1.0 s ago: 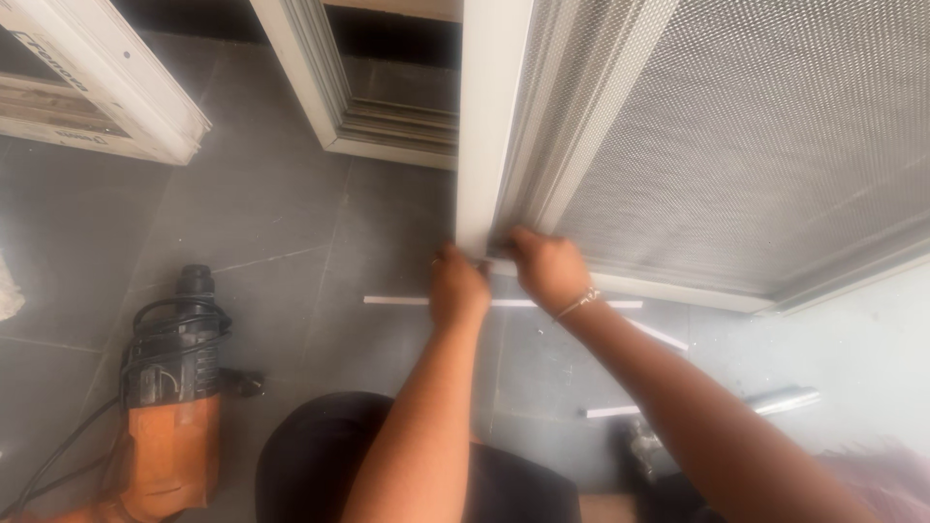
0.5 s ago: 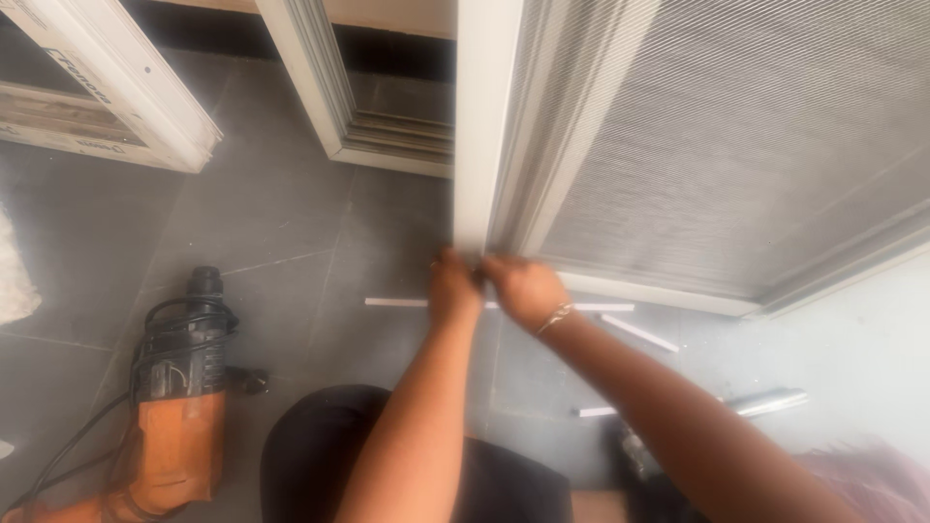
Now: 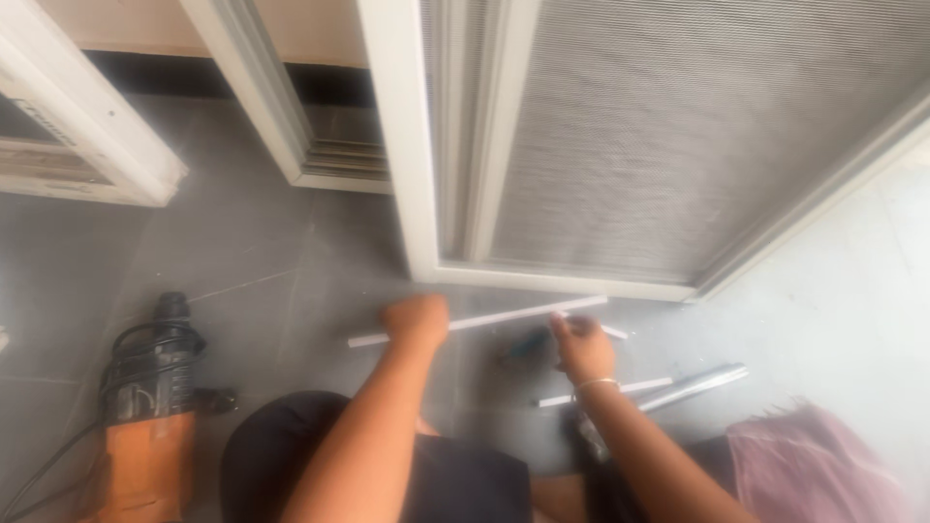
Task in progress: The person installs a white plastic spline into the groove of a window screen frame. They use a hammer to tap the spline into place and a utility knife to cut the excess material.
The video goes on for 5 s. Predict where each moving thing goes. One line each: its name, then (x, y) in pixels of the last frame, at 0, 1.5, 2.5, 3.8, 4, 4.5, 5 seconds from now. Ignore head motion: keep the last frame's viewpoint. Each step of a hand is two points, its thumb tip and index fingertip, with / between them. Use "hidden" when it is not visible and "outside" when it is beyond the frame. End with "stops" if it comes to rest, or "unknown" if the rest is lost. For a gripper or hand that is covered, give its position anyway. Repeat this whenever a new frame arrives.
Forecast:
long white plastic spline: (478, 321) (572, 275) (577, 275) (566, 279) stops
blue utility knife: (530, 344) (516, 363) (659, 281) (568, 375) stops
left hand: (434, 315)/(434, 314) (442, 270)/(394, 267) stops
right hand: (550, 317)/(562, 320) (530, 360)/(527, 343) (673, 290)/(650, 287) (632, 327)/(622, 308) (622, 321)/(620, 313) (649, 284)/(630, 300) (645, 292)/(634, 308)

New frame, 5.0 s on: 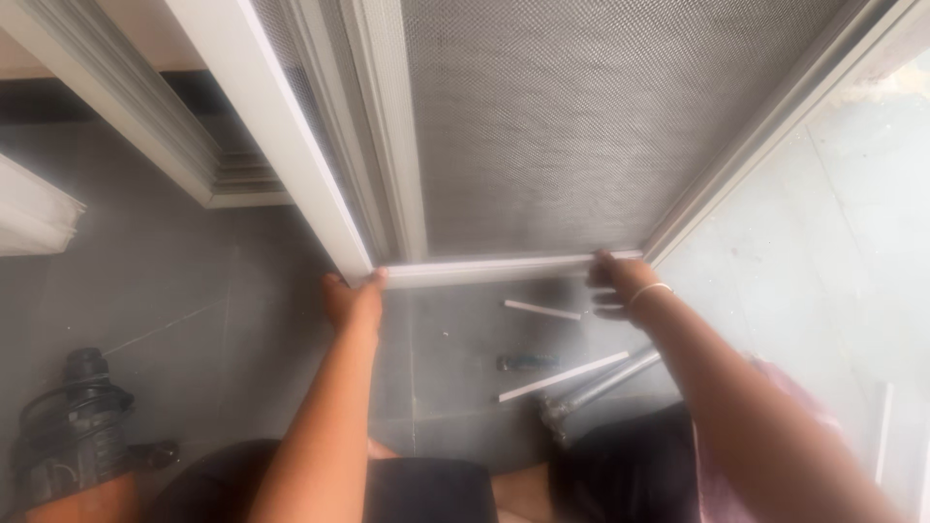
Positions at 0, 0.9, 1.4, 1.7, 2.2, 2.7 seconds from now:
metal-handled hammer: (616, 378) (610, 334) (511, 269) (504, 264) (499, 267) (482, 276)
left hand: (382, 272)/(340, 274) (391, 262)/(342, 266) (392, 264)/(349, 267) (390, 264)/(355, 266) (388, 264)/(360, 265) (385, 272)/(354, 261)
right hand: (597, 260)/(588, 278) (565, 353)/(557, 344) (450, 274)/(457, 252) (441, 273)/(448, 252) (433, 273)/(442, 253) (416, 273)/(428, 254)

